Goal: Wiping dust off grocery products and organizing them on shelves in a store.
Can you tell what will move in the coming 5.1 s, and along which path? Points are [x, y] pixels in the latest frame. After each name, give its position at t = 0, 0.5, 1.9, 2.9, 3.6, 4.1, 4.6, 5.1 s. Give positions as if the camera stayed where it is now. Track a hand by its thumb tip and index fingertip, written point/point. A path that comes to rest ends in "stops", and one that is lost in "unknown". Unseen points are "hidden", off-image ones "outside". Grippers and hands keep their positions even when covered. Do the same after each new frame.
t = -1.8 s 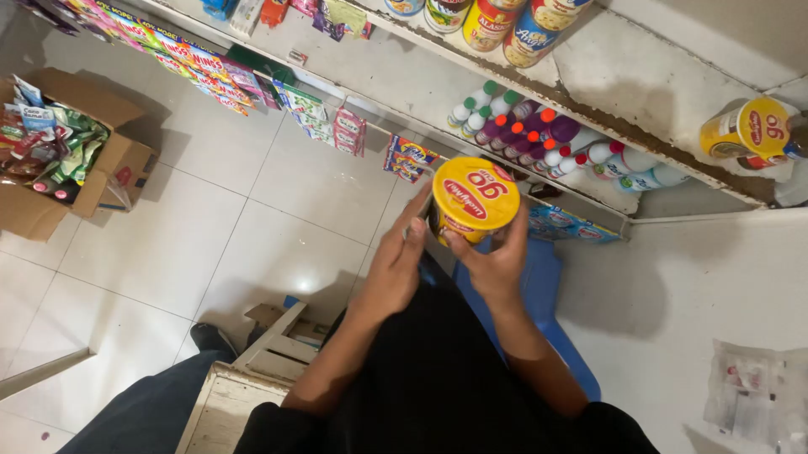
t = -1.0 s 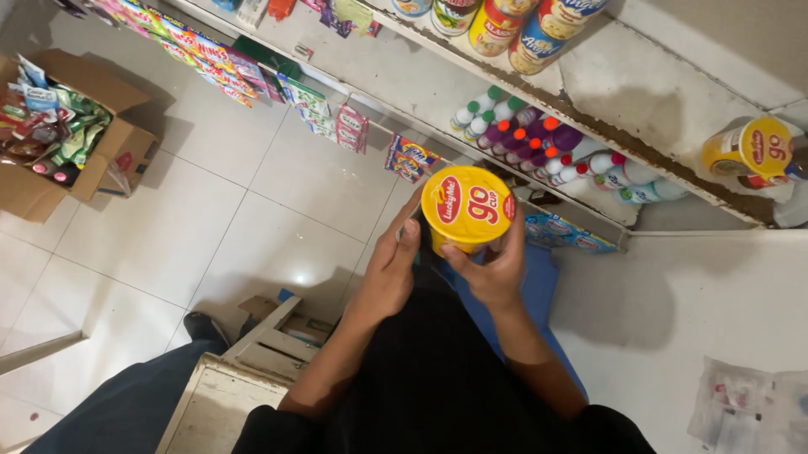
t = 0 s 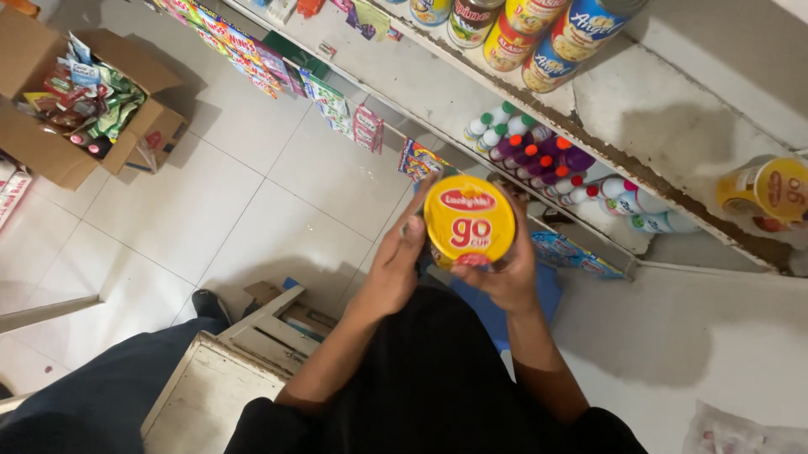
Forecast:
yellow Lucky Me Go noodle cup: [468, 223] [481, 203] [514, 224] [522, 217] [511, 217] [514, 216] [517, 201] [528, 198]
teal and grey wiping cloth: [424, 250] [441, 225] [481, 218] [489, 210] [488, 196] [492, 189] [486, 175] [499, 186]
left hand: [416, 219]/[435, 177] [433, 222]/[439, 173] [478, 216]/[494, 185] [487, 217]/[490, 177] [491, 211]/[495, 174] [489, 199]/[498, 163] [482, 189]/[489, 155] [493, 190]/[501, 157]
right hand: [446, 272]/[499, 190] [453, 257]/[519, 179] [484, 266]/[542, 208] [485, 253]/[557, 196] [470, 262]/[536, 208] [488, 262]/[539, 185] [483, 245]/[546, 173] [494, 241]/[554, 176]

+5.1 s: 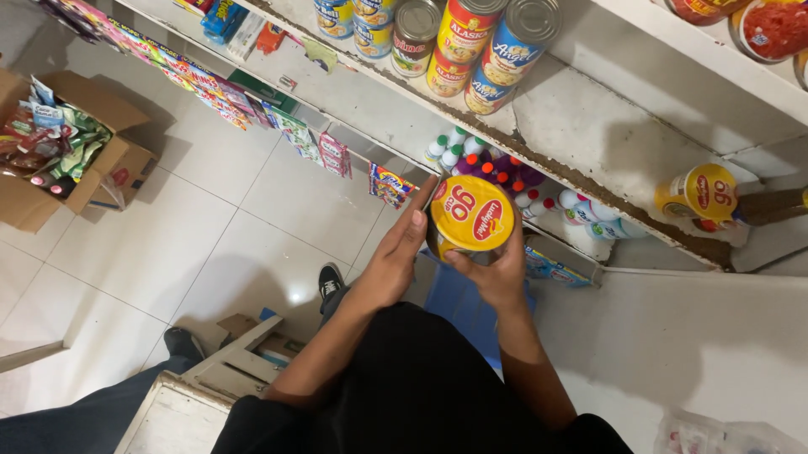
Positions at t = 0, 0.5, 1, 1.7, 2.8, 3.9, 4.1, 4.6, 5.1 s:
teal and grey wiping cloth: [432, 208] [424, 231] [420, 237] [420, 243] stops
left hand: [421, 213]/[436, 179] [416, 218]/[432, 183] [411, 222]/[425, 187] stops
right hand: [441, 260]/[495, 194] [437, 259]/[494, 194] [428, 261]/[486, 195] [432, 265]/[483, 197] stops

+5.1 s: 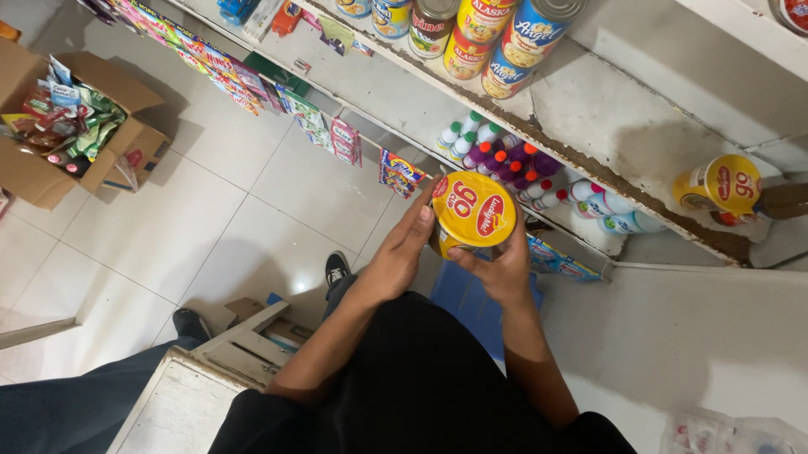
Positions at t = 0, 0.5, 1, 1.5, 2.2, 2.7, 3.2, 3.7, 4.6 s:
yellow Lucky Me Go noodle cup: [473, 214] [474, 214] [474, 214] [480, 212] [478, 212] [470, 210] [448, 225] [407, 211] [317, 204]
teal and grey wiping cloth: [433, 233] [433, 233] [433, 233] [439, 227] [436, 226] [429, 227] [405, 245] [351, 217] [277, 181]
left hand: [430, 208]/[441, 177] [429, 210]/[440, 179] [429, 208]/[439, 179] [430, 212]/[443, 180] [425, 214]/[440, 184] [418, 214]/[431, 178] [400, 208]/[420, 175] [341, 194]/[374, 165] [274, 189]/[264, 146]
right hand: [445, 257]/[495, 191] [444, 255]/[495, 190] [445, 256]/[494, 191] [443, 252]/[503, 192] [452, 251]/[492, 201] [447, 251]/[497, 192] [429, 269]/[480, 188] [383, 254]/[442, 182] [286, 243]/[336, 169]

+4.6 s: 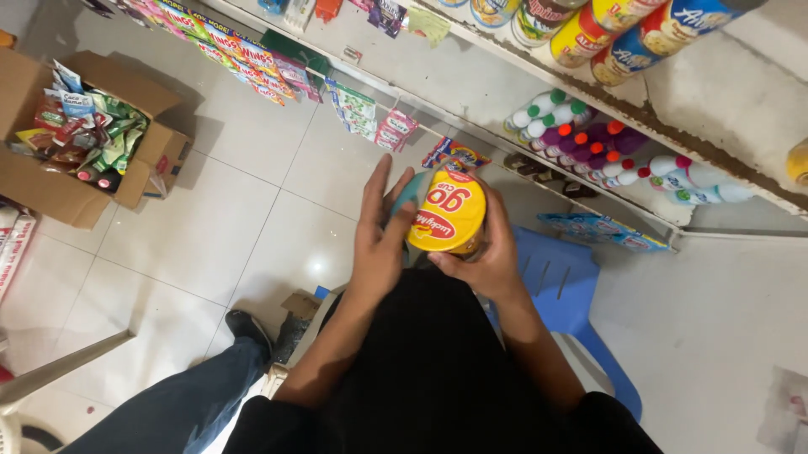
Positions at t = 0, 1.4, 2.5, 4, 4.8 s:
yellow Lucky Me Go noodle cup: [451, 214] [448, 210] [439, 220] stops
teal and grey wiping cloth: [409, 195] [425, 201] [418, 199] [404, 193] [409, 192]
left hand: [412, 206]/[386, 158] [449, 270]/[426, 174] [424, 247]/[421, 184] [408, 234]/[412, 187] [404, 232]/[415, 190]
right hand: [422, 260]/[467, 175] [409, 262]/[449, 171] [401, 251]/[437, 178] stops

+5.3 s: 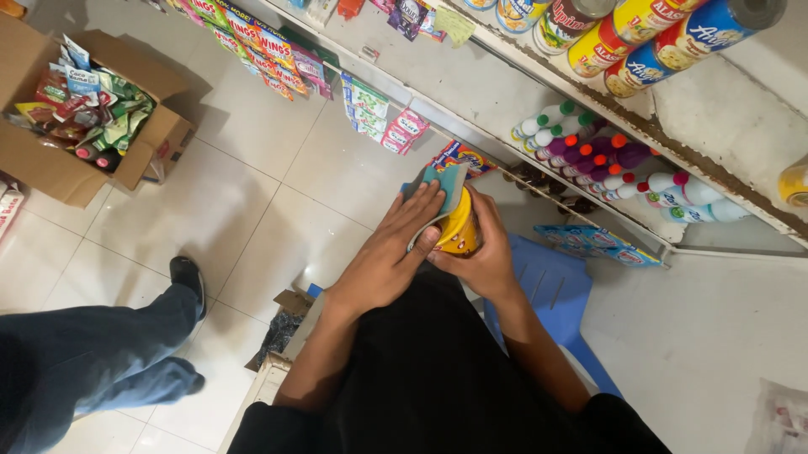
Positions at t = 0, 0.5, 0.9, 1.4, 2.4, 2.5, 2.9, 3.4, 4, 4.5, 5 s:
yellow Lucky Me Go noodle cup: [458, 223] [459, 221] [464, 222] [464, 229] [447, 208] [449, 210] [449, 207] [433, 204] [448, 191] [440, 187] [435, 207]
teal and grey wiping cloth: [442, 190] [441, 191] [450, 188] [456, 190] [408, 190] [398, 194] [406, 225] [392, 225] [398, 202] [397, 210] [394, 229]
left hand: [438, 232]/[446, 193] [439, 229]/[441, 186] [444, 231]/[449, 189] [448, 235]/[451, 194] [392, 201]/[403, 171] [380, 194]/[392, 168] [405, 202]/[421, 195] [377, 200]/[401, 189] [398, 190]/[415, 182] [392, 186]/[407, 170] [390, 203]/[407, 186]
right hand: [420, 257]/[459, 185] [423, 257]/[462, 184] [428, 251]/[470, 181] [421, 245]/[463, 178] [425, 247]/[475, 175] [424, 250]/[474, 176] [433, 243]/[471, 177] [432, 248]/[473, 171] [426, 237]/[466, 178] [428, 241]/[471, 170] [422, 257]/[450, 189]

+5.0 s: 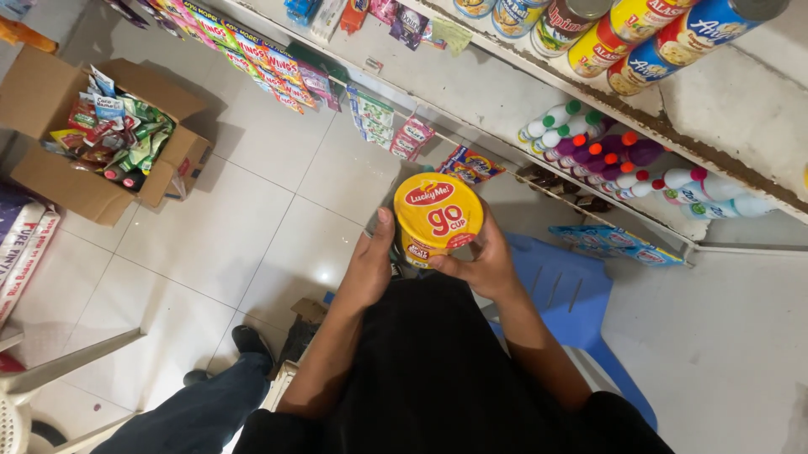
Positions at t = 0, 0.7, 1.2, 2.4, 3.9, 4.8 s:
yellow Lucky Me Go noodle cup: [437, 217] [436, 204] [449, 210] [439, 220] [447, 202] [466, 219]
teal and grey wiping cloth: [395, 240] [393, 223] [401, 225] [402, 265] [400, 242] [424, 246]
left hand: [390, 214]/[409, 197] [380, 213]/[401, 194] [395, 212]/[418, 193] [397, 224]/[413, 204] [391, 209]/[407, 190] [414, 217]/[429, 199]
right hand: [425, 266]/[451, 198] [436, 247]/[473, 182] [427, 256]/[461, 201] [432, 270]/[461, 193] [436, 252]/[484, 183] [458, 268]/[503, 199]

